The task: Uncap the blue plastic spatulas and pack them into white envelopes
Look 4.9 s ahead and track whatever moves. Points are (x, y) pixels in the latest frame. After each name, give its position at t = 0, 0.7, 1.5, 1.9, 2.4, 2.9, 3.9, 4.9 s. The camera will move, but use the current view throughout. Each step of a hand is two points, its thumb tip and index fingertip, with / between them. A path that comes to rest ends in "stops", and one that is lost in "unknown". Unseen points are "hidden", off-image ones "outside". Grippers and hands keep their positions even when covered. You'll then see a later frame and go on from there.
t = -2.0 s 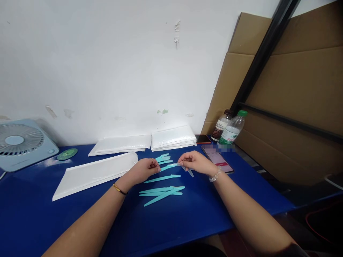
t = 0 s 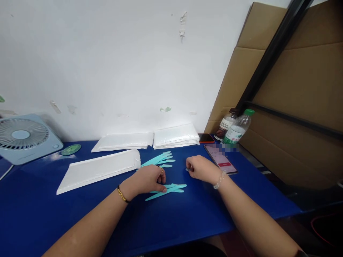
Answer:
bundle of blue plastic spatulas: (159, 160) (159, 160) (159, 160) (159, 160) (159, 160) (159, 160) (159, 160) (166, 173)
blue plastic spatula: (165, 192) (165, 165) hidden hidden hidden hidden hidden hidden
blue plastic spatula: (162, 192) (162, 192) (170, 189) (166, 165) (167, 166) hidden hidden hidden
blue plastic spatula: (161, 188) (161, 188) (161, 188) (161, 188) (161, 188) (166, 185) (165, 162) hidden
clear plastic cap: (188, 169) (178, 162) hidden hidden hidden hidden hidden hidden
clear plastic cap: hidden hidden (191, 162) (184, 157) (176, 164) hidden hidden hidden
clear plastic cap: hidden hidden (197, 170) (197, 170) (194, 170) (191, 169) (180, 154) hidden
left hand: (167, 191)/(163, 186) (161, 167)/(159, 168) (169, 194)/(166, 186) (165, 168)/(161, 170) (166, 168)/(163, 170) (165, 186)/(163, 184) (166, 167)/(162, 167) (162, 176)/(163, 172)
right hand: (192, 171)/(190, 171) (179, 162)/(177, 161) (193, 164)/(193, 164) (185, 158)/(184, 160) (177, 165)/(175, 165) (193, 169)/(193, 169) (184, 152)/(184, 153) (172, 174)/(170, 171)

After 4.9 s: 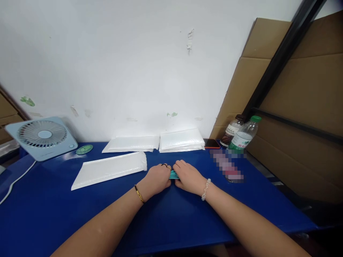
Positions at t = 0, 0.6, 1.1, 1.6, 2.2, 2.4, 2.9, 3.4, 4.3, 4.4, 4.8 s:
white padded envelope: (110, 169) (110, 169) (110, 169) (133, 163) (152, 166) (151, 165) (152, 157) (144, 157) (180, 137) stops
bundle of blue plastic spatulas: (173, 174) (176, 158) (179, 164) (194, 152) (191, 162) (190, 162) (159, 149) hidden hidden hidden hidden
left hand: (168, 179)/(169, 175) (166, 150)/(169, 144) (148, 183)/(151, 151) (146, 165)/(147, 156) (163, 175)/(166, 154) (162, 172)/(165, 153) (163, 157)/(160, 140) (151, 155)/(156, 140) (122, 145)/(123, 144) (124, 146)/(124, 147) (126, 146)/(124, 149)
right hand: (177, 177)/(175, 174) (172, 166)/(174, 168) (171, 170)/(173, 172) (186, 157)/(186, 158) (198, 164)/(196, 163) (198, 163)/(196, 161) (163, 133)/(166, 139) (156, 139)/(157, 136) unknown

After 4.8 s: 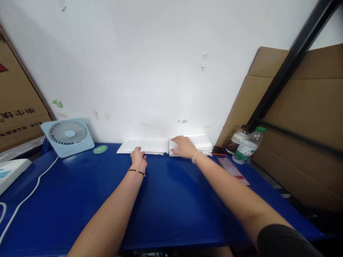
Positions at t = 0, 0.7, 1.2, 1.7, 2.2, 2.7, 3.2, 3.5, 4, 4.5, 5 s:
white padded envelope: (143, 146) (161, 159) (155, 148) (139, 139) (125, 181) stops
bundle of blue plastic spatulas: hidden hidden (184, 172) (177, 178) (191, 182) stops
blue plastic spatula: hidden hidden hidden hidden hidden (176, 166) (178, 163) (182, 164) hidden hidden hidden
blue plastic spatula: hidden hidden hidden hidden hidden hidden (175, 172) (182, 171) (177, 164) (181, 164) hidden
blue plastic spatula: hidden hidden hidden hidden hidden hidden hidden hidden hidden (183, 174) (182, 167)
right hand: (175, 148)/(174, 140) (181, 177)/(177, 163) (180, 180)/(176, 165) (182, 181)/(176, 169) (195, 167)/(192, 166) (191, 170)/(189, 171) (197, 163)/(198, 164) (192, 167)/(191, 167) (196, 164)/(196, 165) (191, 173)/(192, 172) (191, 174)/(192, 173)

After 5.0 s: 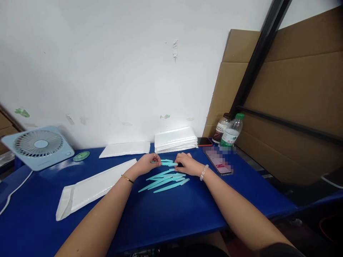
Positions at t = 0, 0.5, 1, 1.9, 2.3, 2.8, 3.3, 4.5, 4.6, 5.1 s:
blue plastic spatula: hidden (162, 174) (162, 174) (164, 171) (167, 164) (162, 165) hidden hidden hidden hidden
blue plastic spatula: hidden hidden hidden hidden (165, 177) (166, 176) (169, 170) (160, 170) hidden hidden
blue plastic spatula: hidden hidden hidden hidden hidden hidden (166, 184) (166, 184) (166, 184) (168, 169)
left hand: (162, 163)/(160, 164) (163, 161)/(160, 163) (160, 163)/(162, 157) (165, 166)/(165, 164) (161, 165)/(162, 168) (163, 164)/(163, 164) (167, 171)/(164, 173) (163, 165)/(162, 162) (166, 167)/(164, 167) (167, 171)/(166, 174)
right hand: (175, 170)/(177, 169) (174, 159)/(176, 163) (181, 159)/(179, 157) (174, 170)/(175, 168) (178, 163)/(178, 163) (178, 177)/(178, 173) (177, 171)/(179, 169) (179, 167)/(180, 166) (179, 179)/(179, 175) (175, 169)/(175, 169)

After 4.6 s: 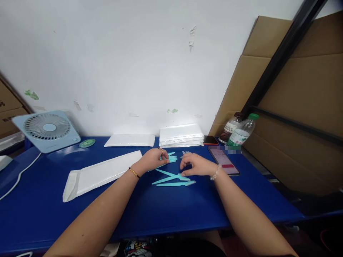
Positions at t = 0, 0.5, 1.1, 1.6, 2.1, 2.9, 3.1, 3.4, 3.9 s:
blue plastic spatula: (169, 178) (172, 164) (167, 160) hidden hidden hidden hidden hidden hidden
blue plastic spatula: (172, 174) (172, 174) (172, 175) (171, 162) (167, 160) hidden hidden hidden hidden
blue plastic spatula: (176, 184) (176, 184) (176, 184) (176, 184) (172, 184) (166, 152) (167, 150) (168, 152) (170, 153)
clear plastic cap: hidden (191, 183) (191, 183) (191, 183) (188, 183) (188, 148) (186, 151) (184, 149) (181, 152)
left hand: (170, 161)/(167, 161) (171, 165)/(169, 168) (169, 163)/(171, 156) (168, 160)/(166, 165) (168, 160)/(168, 152) (167, 152)/(166, 156) (168, 152)/(166, 155) (168, 152)/(166, 158) (170, 154)/(168, 160)
right hand: (182, 175)/(183, 171) (179, 164)/(179, 164) (181, 180)/(183, 175) (181, 164)/(181, 159) (188, 188)/(188, 182) (188, 151)/(188, 150) (187, 150)/(186, 149) (186, 151)/(186, 149) (182, 154)/(183, 152)

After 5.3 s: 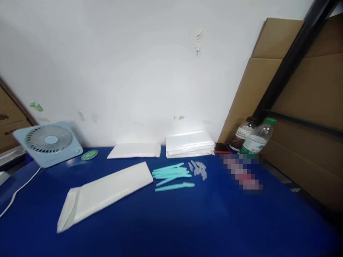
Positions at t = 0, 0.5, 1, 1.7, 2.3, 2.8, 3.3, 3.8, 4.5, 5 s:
blue plastic spatula: hidden hidden hidden (174, 176) (176, 173) (176, 175) (176, 175) (177, 176) (182, 196) (182, 196)
clear plastic cap: hidden hidden hidden (200, 169) (193, 169) (192, 171) (192, 170) (193, 172) (198, 198) (198, 198)

